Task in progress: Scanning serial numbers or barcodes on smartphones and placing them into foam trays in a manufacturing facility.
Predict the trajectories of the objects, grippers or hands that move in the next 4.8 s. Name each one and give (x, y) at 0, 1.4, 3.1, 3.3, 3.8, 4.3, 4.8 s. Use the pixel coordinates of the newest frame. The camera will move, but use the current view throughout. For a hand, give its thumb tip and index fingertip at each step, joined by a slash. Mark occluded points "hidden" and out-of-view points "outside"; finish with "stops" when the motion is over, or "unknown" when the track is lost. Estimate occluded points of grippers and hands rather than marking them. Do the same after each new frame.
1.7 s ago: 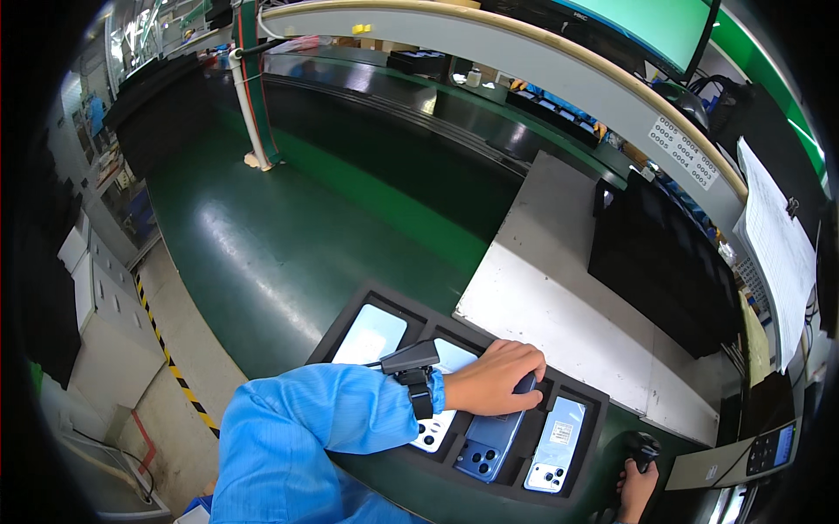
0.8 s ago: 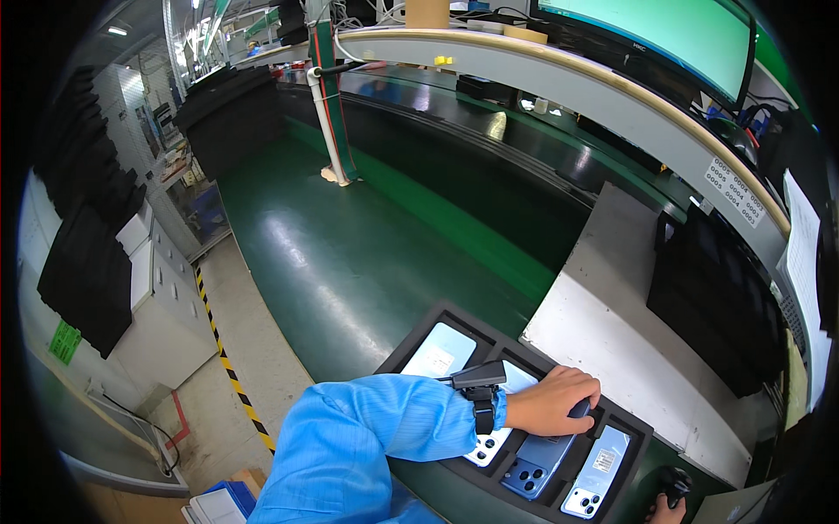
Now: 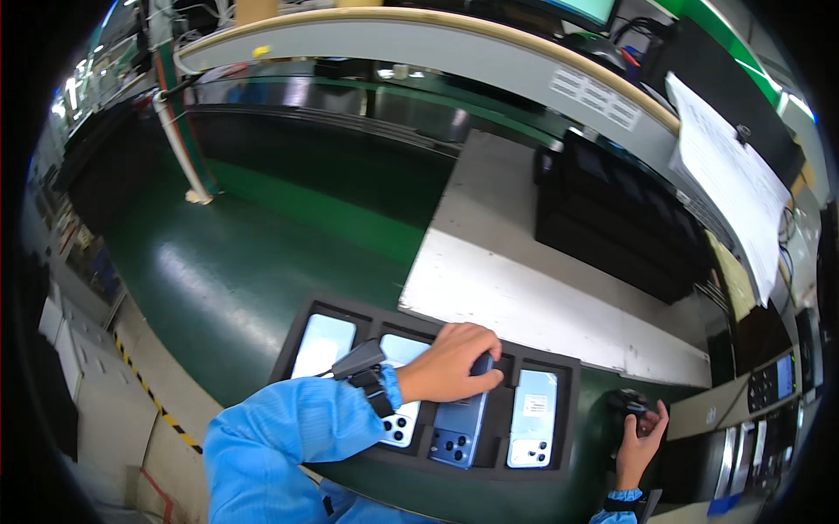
left hand: (494, 377)/(492, 357) (488, 372)/(488, 354) (427, 360)/(428, 347) (426, 359)/(423, 348) (415, 345)/(407, 336) (430, 346)/(421, 338) (425, 345)/(418, 337)
right hand: (636, 419)/(661, 403) (482, 453)/(488, 468) (615, 432)/(621, 426) (619, 428)/(624, 426) (614, 425)/(617, 424) (623, 428)/(627, 424) (624, 422)/(626, 421)

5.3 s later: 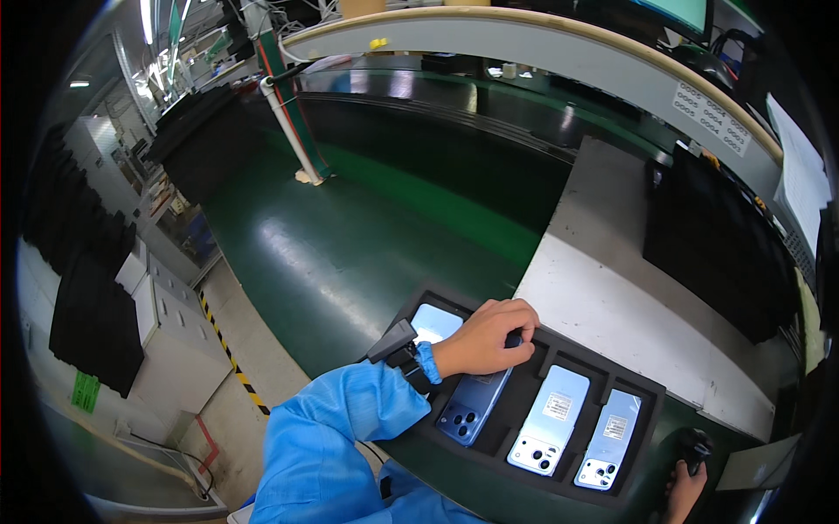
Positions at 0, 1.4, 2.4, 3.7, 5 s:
light blue smartphone: (480, 392) (486, 393) (471, 383) (505, 399) (505, 399)
black handheld barcode scanner: (691, 455) (694, 474) hidden (470, 396) (690, 451)
white barcode label: hidden hidden (702, 435) hidden (533, 436)
left hand: (527, 351)/(519, 342) (536, 344)/(528, 336) (508, 329)/(535, 312) (409, 388)/(390, 338) (477, 386)/(482, 326)

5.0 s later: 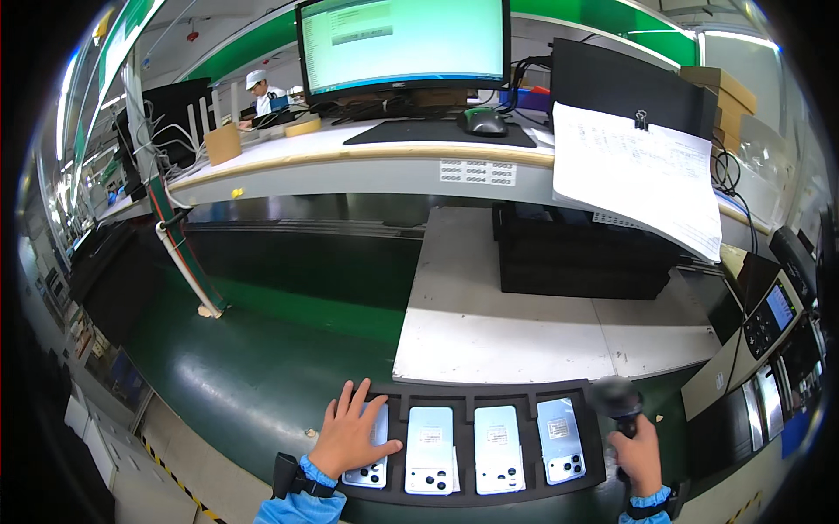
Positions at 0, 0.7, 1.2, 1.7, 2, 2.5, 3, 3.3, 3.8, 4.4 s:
light blue smartphone: (368, 445) (358, 437) (356, 438) (356, 431) (339, 418) (340, 411) (338, 414) (348, 433) (357, 435) (373, 444)
black handheld barcode scanner: (620, 413) (641, 413) (641, 420) stops
white barcode label: hidden hidden hidden hidden hidden (780, 378) (776, 382) (783, 384) (674, 392) hidden
left hand: (399, 446)/(383, 399) (368, 429)/(362, 384) (359, 430)/(361, 387) (356, 425)/(360, 380) (339, 424)/(346, 382) (338, 418)/(344, 378) (336, 421)/(344, 382) (351, 425)/(351, 381) (359, 426)/(360, 381) (386, 434)/(371, 384)
right hand: (611, 438)/(616, 424) (635, 423)/(639, 418) (747, 399)/(762, 392) (763, 394)/(778, 386) (751, 392)/(770, 384) (751, 392)/(767, 382) (760, 379)/(756, 374) (772, 371)/(765, 371) (657, 418)/(647, 420) (499, 446)/(511, 440)

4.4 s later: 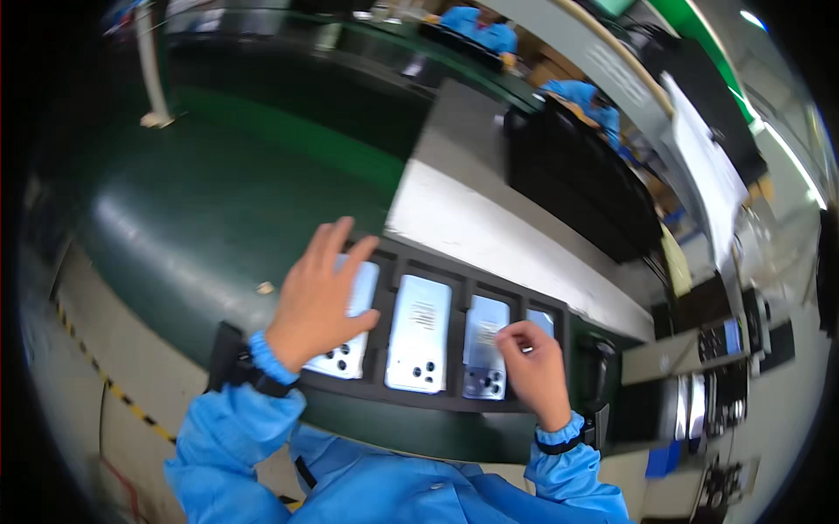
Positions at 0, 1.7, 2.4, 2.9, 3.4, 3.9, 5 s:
black foam tray: (454, 335) (605, 169) hidden hidden hidden hidden hidden
stack of black foam trays: (583, 183) (583, 183) (583, 183) (574, 176) (581, 175) (579, 171) (583, 160)
left hand: (363, 306)/(365, 237) (411, 293)/(414, 287) (420, 298)/(422, 293) (425, 304)/(427, 299) (424, 315)/(427, 311) (425, 318)/(428, 312) (428, 333)/(432, 325)
right hand: (490, 346)/(497, 343) (628, 189)/(640, 181) (608, 205)/(605, 209) (590, 208)/(585, 206) (587, 207)/(589, 209) (583, 204)/(588, 206) (571, 198)/(578, 182)

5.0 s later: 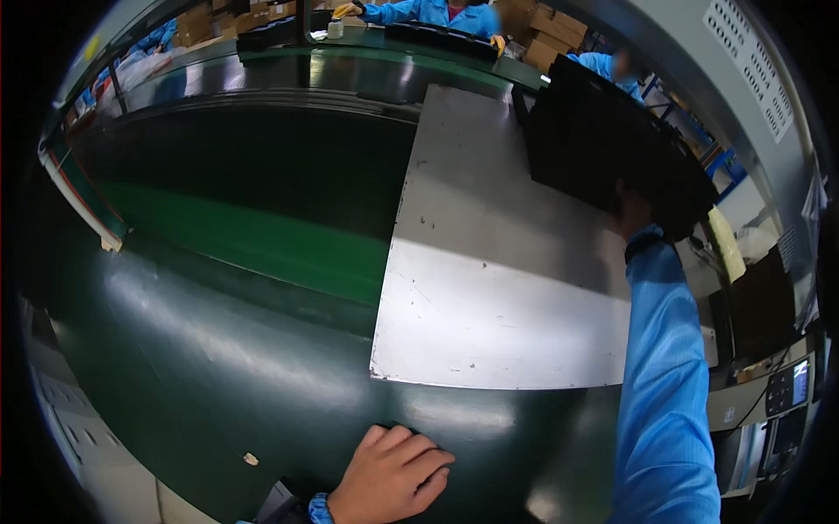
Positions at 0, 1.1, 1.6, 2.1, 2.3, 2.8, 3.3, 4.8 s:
stack of black foam trays: (613, 151) (604, 133) (598, 129) (594, 132) (577, 130) (576, 127) (579, 130) (594, 130)
left hand: (441, 473)/(445, 463) (444, 486)/(445, 475) (444, 497)/(444, 483) (445, 492)/(444, 478) (441, 490)/(441, 477) (444, 493)/(441, 479) (453, 485)/(453, 471) (449, 486)/(445, 474)
right hand: (607, 202)/(612, 180) (602, 175)/(612, 162) (609, 178)/(610, 153) (607, 174)/(609, 167) (599, 193)/(595, 180) (574, 189)/(579, 175) (574, 188)/(588, 174) (583, 180)/(590, 179)

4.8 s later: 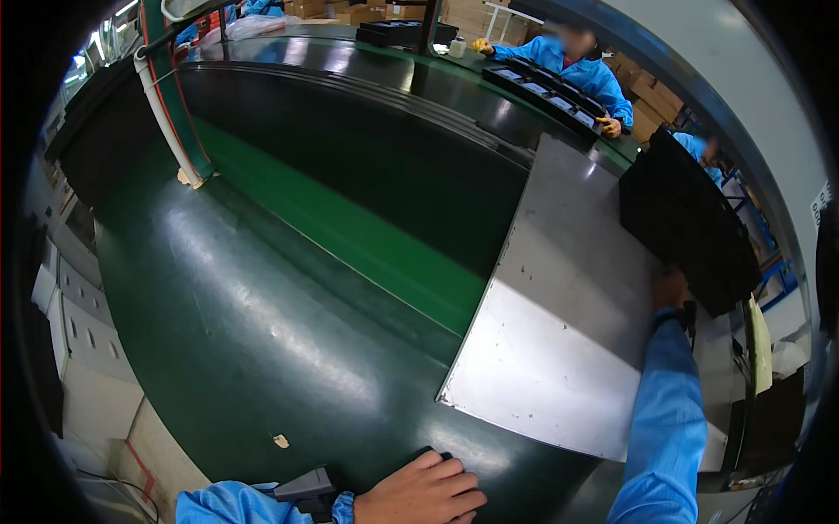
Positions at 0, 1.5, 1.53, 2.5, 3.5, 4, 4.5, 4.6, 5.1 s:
left hand: (471, 516)/(472, 505) (471, 509)/(473, 501) (471, 512)/(474, 506) (469, 505)/(473, 501) (471, 520)/(462, 510) (477, 518)/(497, 485) (455, 485)/(470, 480) (457, 492)/(464, 489) (459, 493)/(458, 490)
right hand: (661, 266)/(666, 267) (482, 459)/(470, 457) (475, 479)/(462, 478) outside outside unknown

